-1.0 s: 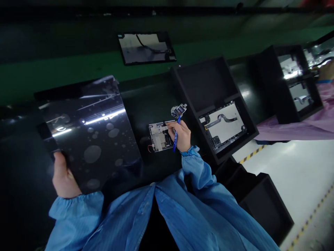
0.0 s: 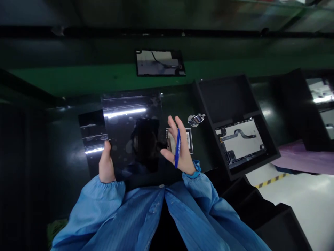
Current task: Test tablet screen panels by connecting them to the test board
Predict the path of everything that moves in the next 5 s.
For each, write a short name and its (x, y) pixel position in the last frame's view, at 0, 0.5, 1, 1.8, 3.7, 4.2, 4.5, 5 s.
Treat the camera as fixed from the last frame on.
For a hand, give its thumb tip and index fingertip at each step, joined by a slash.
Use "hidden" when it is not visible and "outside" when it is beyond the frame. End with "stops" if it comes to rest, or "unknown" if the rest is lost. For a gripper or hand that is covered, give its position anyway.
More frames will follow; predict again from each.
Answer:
tablet screen panel: (134, 138) (137, 137) (147, 140) (138, 139) hidden (150, 153) (145, 146) (139, 136)
blue pen: (177, 148) (169, 150) (189, 124) (220, 160) (192, 104) (173, 85) (179, 86) (203, 125)
clear protective film: (134, 138) (137, 137) (147, 140) (138, 139) (129, 135) (129, 125) (132, 120) (139, 136)
left hand: (108, 139)/(116, 136) (110, 140)/(122, 137) (115, 145)/(127, 141) (105, 144)/(120, 141) unknown
right hand: (163, 147)/(176, 118) (149, 149)/(172, 117) (178, 112)/(179, 111) (191, 148)/(193, 153) (172, 101)/(166, 94) (159, 96)/(159, 87) (161, 96)/(161, 94) (200, 112)/(182, 112)

